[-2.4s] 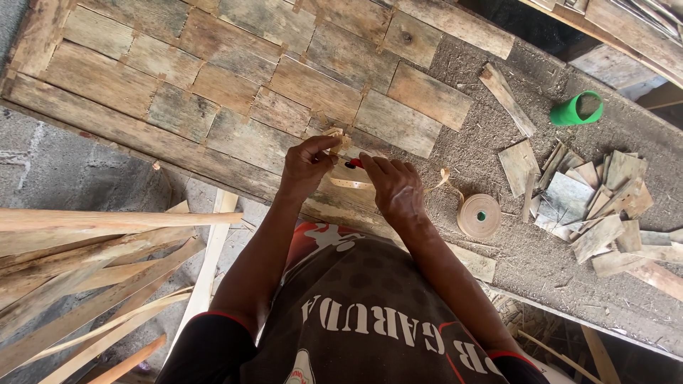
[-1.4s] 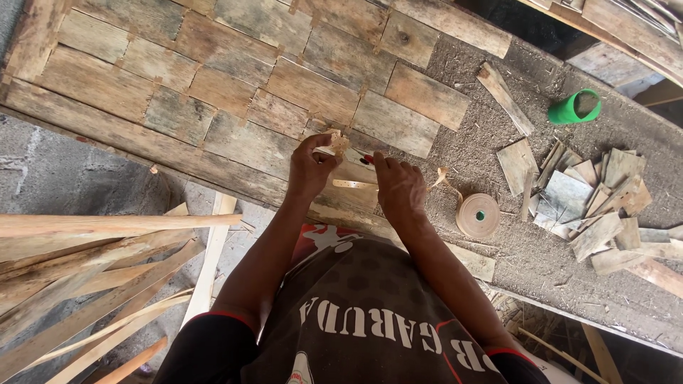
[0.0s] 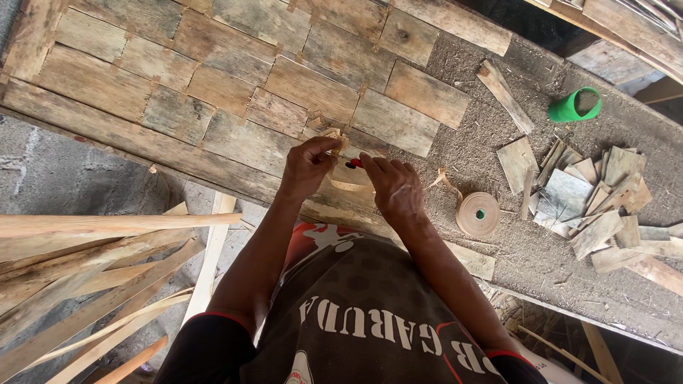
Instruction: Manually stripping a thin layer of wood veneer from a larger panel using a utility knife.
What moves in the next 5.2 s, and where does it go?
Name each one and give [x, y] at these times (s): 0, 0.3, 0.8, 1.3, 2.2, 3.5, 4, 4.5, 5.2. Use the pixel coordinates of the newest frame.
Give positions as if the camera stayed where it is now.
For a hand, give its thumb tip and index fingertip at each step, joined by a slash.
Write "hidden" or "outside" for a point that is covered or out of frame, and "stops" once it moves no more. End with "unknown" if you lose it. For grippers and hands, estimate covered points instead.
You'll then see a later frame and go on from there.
red utility knife: [356, 162] [354, 163] [366, 160] [367, 155] [355, 163] [370, 156] [358, 161] stops
left hand: [336, 159]/[339, 141] [341, 161]/[344, 145] [334, 153]/[325, 137] [333, 151]/[333, 143] [336, 160]/[340, 142] [335, 150]/[334, 139] [333, 155]/[335, 141] stops
right hand: [380, 171]/[364, 155] [375, 173]/[362, 157] [386, 175]/[377, 158] [386, 164]/[378, 150] [378, 169]/[364, 157] [389, 166]/[380, 151] [377, 166]/[366, 154] stops

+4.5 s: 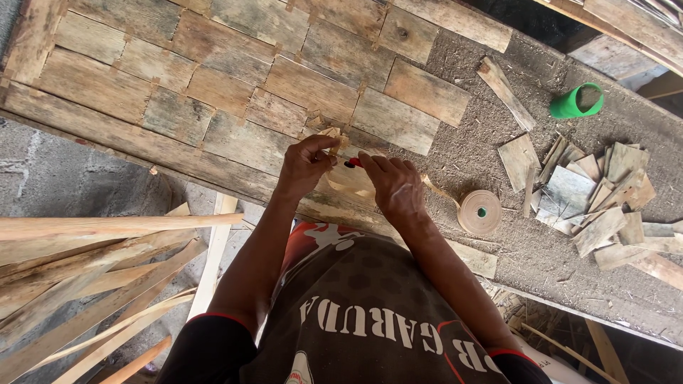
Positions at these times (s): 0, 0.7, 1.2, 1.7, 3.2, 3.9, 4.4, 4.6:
red utility knife: [354, 161] [354, 162] [352, 162] [367, 160] [368, 162] [356, 165] stops
left hand: [335, 159]/[338, 141] [335, 158]/[338, 140] [338, 161]/[342, 145] [333, 154]/[327, 131] [335, 148]/[334, 137] [333, 161]/[339, 141] stops
right hand: [377, 165]/[362, 155] [376, 166]/[361, 156] [375, 175]/[361, 156] [389, 176]/[377, 157] [393, 166]/[377, 156] [380, 169]/[363, 158] stops

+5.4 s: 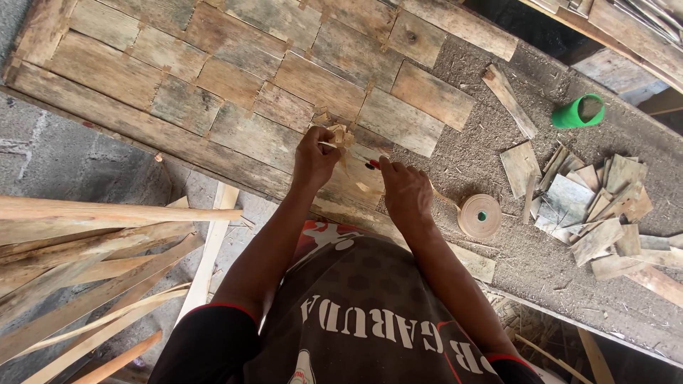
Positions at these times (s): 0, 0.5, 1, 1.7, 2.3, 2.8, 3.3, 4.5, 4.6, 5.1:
red utility knife: [374, 163] [376, 161] [365, 163] [362, 163] [361, 162] [374, 159] [378, 159] [459, 147] [477, 156] [431, 165]
strip of brown paper tape: [361, 185] [360, 177] [360, 180] [357, 189] [359, 186] [361, 183] [358, 182] [416, 174] [416, 174] [412, 165]
left hand: [342, 148]/[332, 136] [342, 145]/[341, 134] [340, 152]/[343, 135] [343, 156]/[347, 140] [344, 157]/[348, 140] [339, 151]/[332, 137] [337, 146]/[331, 127] [304, 131]/[310, 124] [302, 131]/[310, 131] [361, 162]/[359, 166]
right hand: [394, 178]/[383, 159] [397, 172]/[386, 156] [390, 172]/[374, 156] [383, 167]/[371, 156] [384, 170]/[371, 156] [392, 173]/[385, 157] [397, 173]/[388, 156] [459, 163]/[475, 141] [474, 174]/[482, 153] [414, 180]/[415, 174]

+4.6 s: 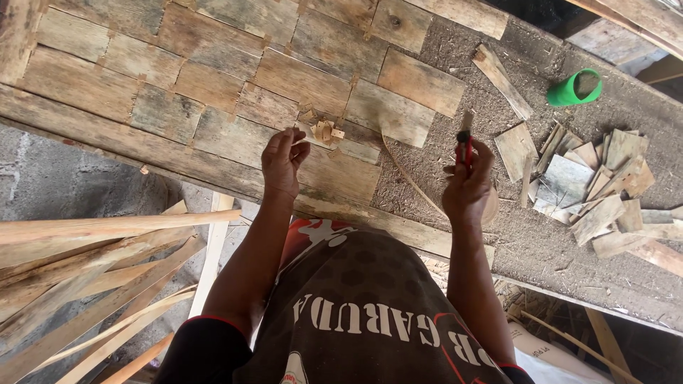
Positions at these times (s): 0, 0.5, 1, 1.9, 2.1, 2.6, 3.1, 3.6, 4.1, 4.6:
red utility knife: [466, 145] [422, 157] [414, 158] [409, 190] [400, 191] [386, 180] [352, 169] [346, 160] [343, 160] [339, 158]
strip of brown paper tape: [406, 176] [400, 159] [389, 155] [374, 175] [363, 177] [345, 197] [344, 199] [343, 197] [343, 193] [341, 189]
left hand: [287, 133]/[295, 132] [351, 159]/[349, 163] [371, 171]/[368, 172] [359, 139]/[355, 132] [345, 139]/[340, 133] [333, 160]/[335, 148] [329, 162]/[330, 148] [330, 165]/[330, 144] [329, 163]/[329, 141] [327, 158]/[328, 140]
right hand: [465, 164]/[471, 142] [406, 173]/[407, 167] [396, 174]/[398, 175] [396, 211]/[396, 208] [390, 216]/[389, 211] [392, 197]/[387, 195] [379, 172]/[361, 165] [373, 167]/[347, 157] [368, 166]/[344, 155] [362, 171]/[341, 154]

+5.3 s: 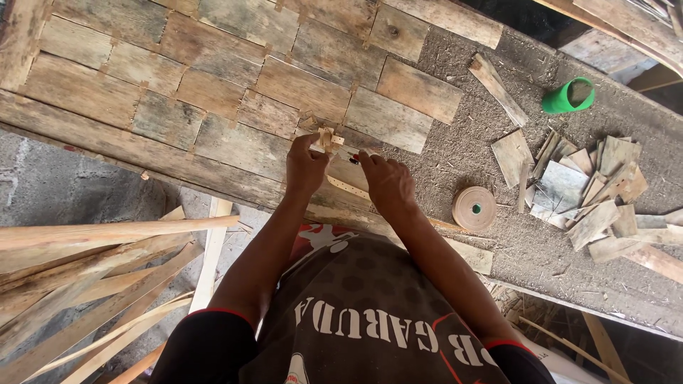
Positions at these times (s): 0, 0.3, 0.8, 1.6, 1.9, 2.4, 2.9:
red utility knife: [357, 157] [359, 156] [353, 159] [348, 163] [348, 162] [354, 164] [388, 163]
left hand: [329, 155]/[315, 133] [330, 153]/[321, 141] [333, 161]/[333, 145] [334, 164]/[335, 147] [334, 164]/[334, 146] [333, 156]/[321, 130] [328, 152]/[307, 134]
right hand: [375, 171]/[362, 153] [381, 170]/[366, 152] [380, 165]/[356, 155] [376, 168]/[350, 158] [375, 169]/[351, 158] [373, 177]/[356, 162] [403, 174]/[398, 165]

